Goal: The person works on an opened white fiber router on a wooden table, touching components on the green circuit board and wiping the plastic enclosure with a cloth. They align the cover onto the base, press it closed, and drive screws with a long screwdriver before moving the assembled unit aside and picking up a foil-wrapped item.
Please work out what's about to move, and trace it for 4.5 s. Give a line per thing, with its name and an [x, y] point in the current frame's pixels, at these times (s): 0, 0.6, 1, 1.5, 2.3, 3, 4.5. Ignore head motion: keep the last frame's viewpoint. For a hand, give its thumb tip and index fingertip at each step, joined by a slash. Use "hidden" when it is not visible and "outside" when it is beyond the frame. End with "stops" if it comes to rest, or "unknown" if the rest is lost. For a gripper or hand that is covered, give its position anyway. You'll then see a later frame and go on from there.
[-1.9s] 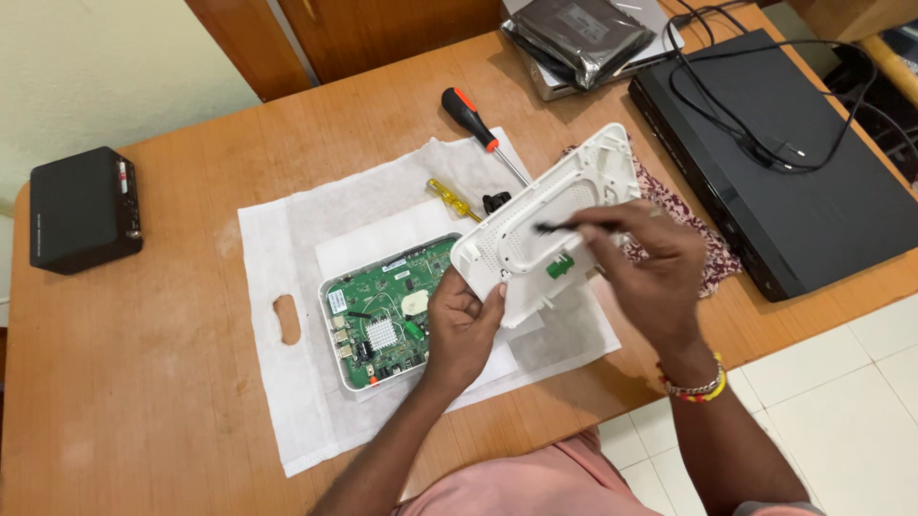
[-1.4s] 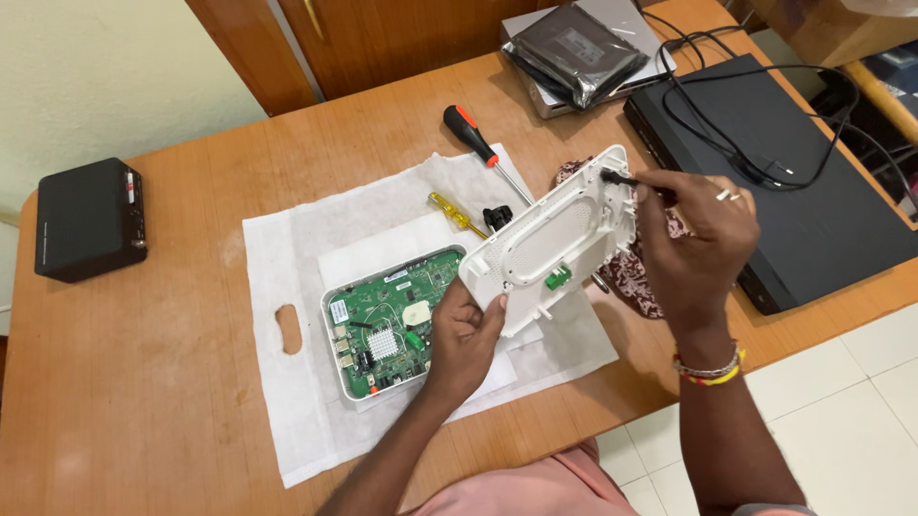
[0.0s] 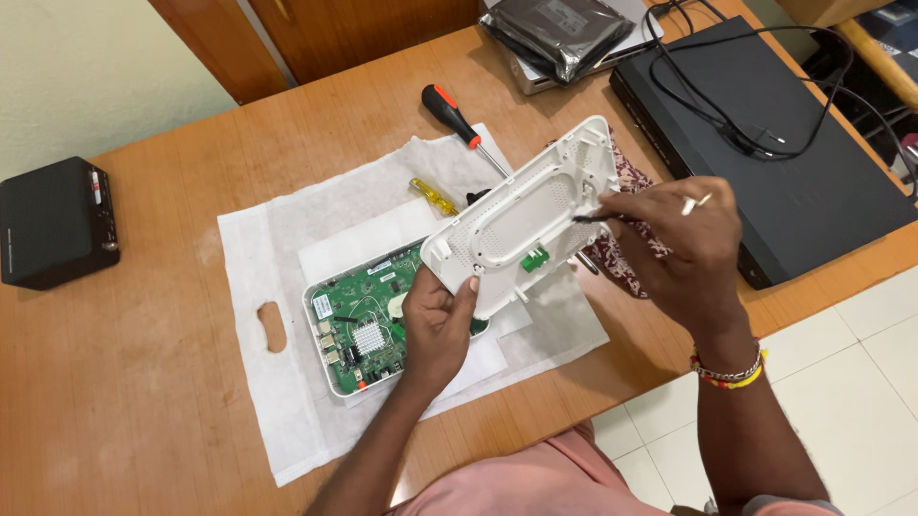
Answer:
white plastic router cover: [525, 222] [500, 209] [500, 207] [503, 206] [505, 202] [492, 208] [509, 203]
small black cleaning brush: [598, 218] [560, 244] [598, 212] [559, 242] [555, 238] [536, 258] [458, 259]
left hand: [474, 282]/[466, 254] [455, 272]/[446, 241] [457, 272]/[447, 241] [462, 275]/[453, 246] [460, 274]/[449, 247] [456, 274]/[445, 246] [451, 272]/[462, 254]
right hand: [604, 220]/[599, 205] [579, 257]/[575, 246] [611, 221]/[606, 211] [576, 248]/[575, 237] [575, 240]/[572, 229] [552, 272]/[547, 263] [481, 272]/[469, 260]

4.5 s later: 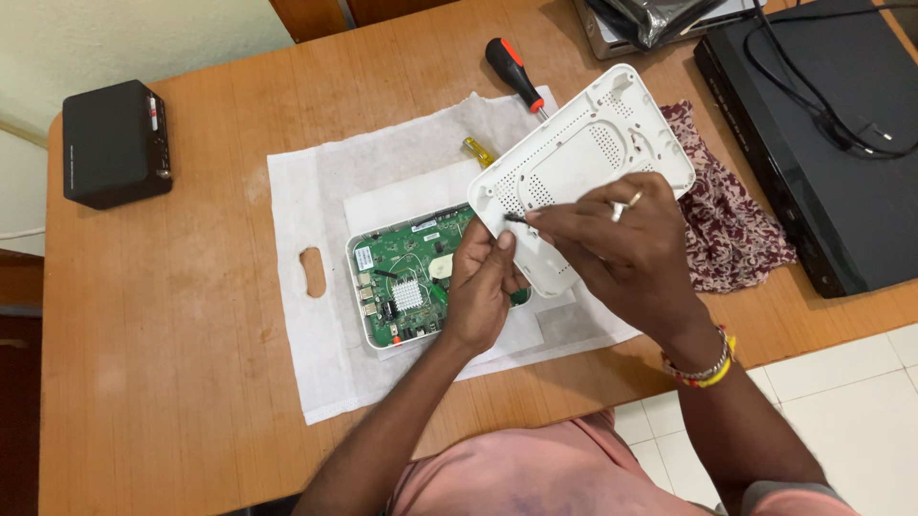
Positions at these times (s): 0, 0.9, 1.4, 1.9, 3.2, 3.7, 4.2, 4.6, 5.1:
white plastic router cover: [578, 168] [575, 174] [581, 179] [589, 186] [589, 199] [592, 200] [596, 211] [587, 194] [568, 176]
small black cleaning brush: [524, 219] [715, 151] [698, 158] [710, 174] [684, 144] [700, 131] [702, 120] [709, 153] [695, 185]
left hand: [506, 234]/[519, 217] [530, 246]/[517, 206] [530, 245]/[521, 209] [527, 243]/[518, 209] [532, 248]/[526, 208] [532, 249]/[525, 207] [534, 252]/[531, 206] [527, 247]/[521, 209] [512, 236]/[500, 203]
right hand: [546, 236]/[537, 221] [726, 154]/[743, 127] [704, 154]/[709, 141] [719, 169]/[720, 149] [690, 142]/[691, 128] [710, 135]/[721, 125] [719, 126]/[722, 122] [723, 155]/[723, 152] [711, 194]/[710, 194]

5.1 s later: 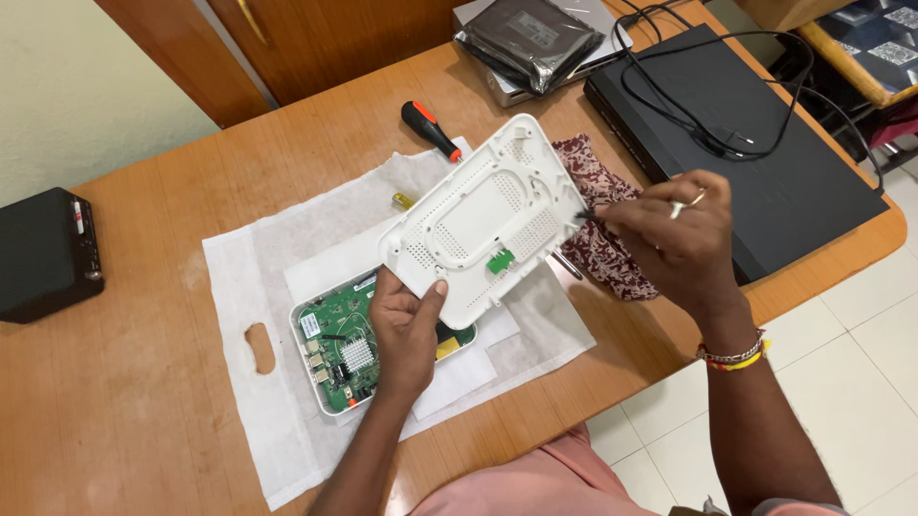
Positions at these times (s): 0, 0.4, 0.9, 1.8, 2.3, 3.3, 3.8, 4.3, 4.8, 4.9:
white plastic router cover: [485, 221] [485, 216] [480, 215] [488, 222] [495, 222] [497, 223] [492, 225] [482, 212] [311, 194] [293, 205]
small black cleaning brush: [592, 214] [604, 215] [563, 246] [578, 204] [535, 246] [465, 272] [503, 265] [620, 180] [525, 223] [513, 221]
left hand: [443, 284]/[428, 255] [440, 283]/[425, 253] [440, 282]/[420, 250] [447, 286]/[428, 252] [450, 291]/[433, 257] [454, 295]/[439, 259] [451, 296]/[435, 264] [435, 289]/[414, 261] [283, 289]/[242, 262] [268, 294]/[225, 266]
right hand: [608, 219]/[606, 220] [616, 212]/[621, 198] [576, 250]/[577, 244] [591, 209]/[593, 203] [553, 248]/[550, 244] [487, 289]/[475, 283] [518, 270]/[512, 262] [625, 182]/[633, 166] [527, 216]/[517, 193] [513, 218]/[497, 196]

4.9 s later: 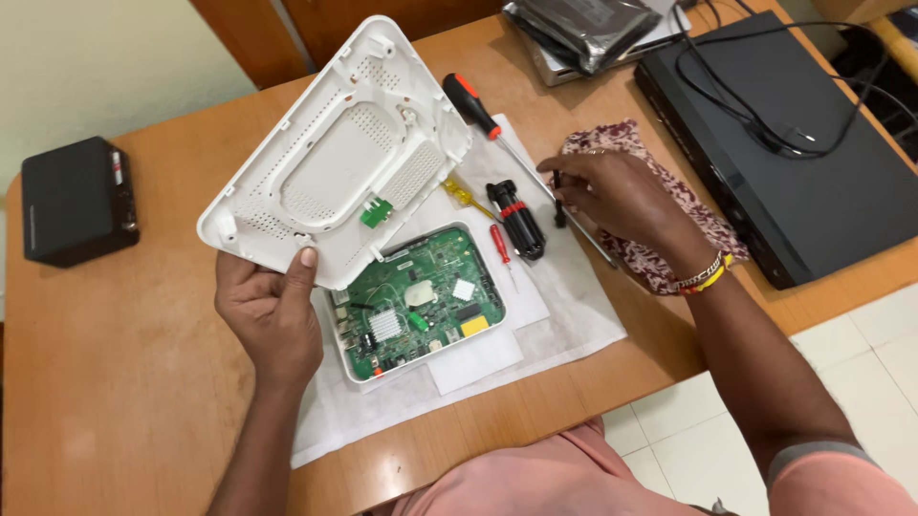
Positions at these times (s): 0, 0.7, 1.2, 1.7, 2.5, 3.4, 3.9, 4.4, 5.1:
white plastic router cover: [340, 161] [329, 193] [331, 157] [335, 184] [374, 149] [598, 165] [627, 178] [604, 177] [576, 144]
small black cleaning brush: [558, 198] [562, 229] [550, 230] stops
maroon floral cloth: [645, 229] [645, 229] [645, 229] [645, 229] [645, 229] [629, 149] [646, 150] [658, 114] [586, 177]
left hand: [310, 249]/[271, 217] [292, 282]/[268, 261] [264, 224]/[256, 204] [258, 240]/[269, 201] [336, 236]/[330, 218] [578, 218]/[579, 205] [591, 226]/[596, 207] [571, 220]/[573, 206] [514, 202]/[527, 193]
right hand: [560, 194]/[545, 169] [553, 240]/[554, 231] [411, 145]/[389, 91] [421, 171]/[383, 157] [626, 161]/[624, 134] [613, 177]/[612, 148] [621, 175]/[615, 145] [666, 150]/[657, 113] [613, 208]/[607, 138]

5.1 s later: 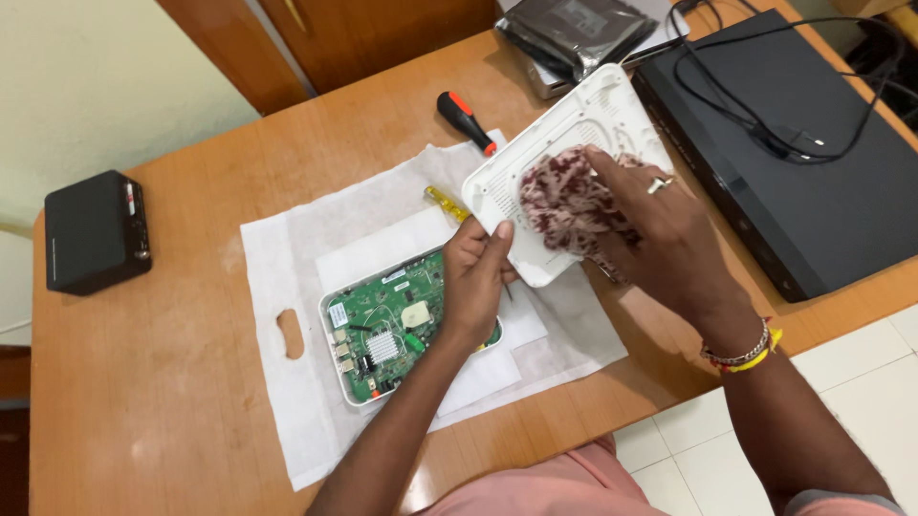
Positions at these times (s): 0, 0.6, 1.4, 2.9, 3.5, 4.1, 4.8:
white plastic router cover: [562, 166] [562, 165] [545, 158] [481, 162] [373, 222] [382, 235] [394, 255]
maroon floral cloth: [571, 201] [544, 260] [617, 223] [672, 187] [633, 209] stops
left hand: [505, 225]/[517, 215] [496, 223]/[508, 207] [503, 221]/[500, 204] [426, 231]/[422, 211] [305, 282]/[302, 267] [281, 287]/[283, 270] [292, 305]/[287, 290]
right hand: [601, 228]/[589, 162] [557, 266]/[540, 260] [646, 203]/[633, 186] [680, 155]/[673, 130] [460, 202]/[464, 193] [466, 218]/[479, 227] [478, 219]/[458, 209]

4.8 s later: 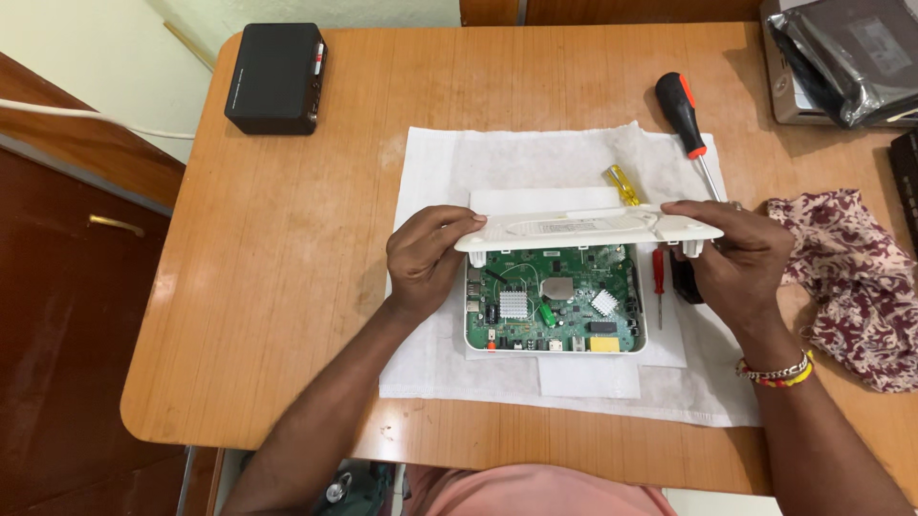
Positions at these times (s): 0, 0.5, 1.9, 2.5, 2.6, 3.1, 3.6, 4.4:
white plastic router cover: [588, 229] [582, 222] [569, 221] [561, 259] [562, 263] [562, 266] [569, 275] [567, 289]
left hand: [467, 236]/[477, 221] [469, 234]/[479, 218] [456, 234]/[472, 222] [488, 260]/[472, 196] [490, 262]/[478, 198] [494, 262]/[485, 201] [493, 278]/[489, 212] [489, 283]/[489, 229]
right hand: [686, 229]/[672, 210] [668, 221]/[662, 206] [660, 233]/[663, 194] [644, 271]/[649, 200] [647, 271]/[649, 201] [650, 272]/[653, 211] [646, 272]/[651, 215] [643, 284]/[642, 235]

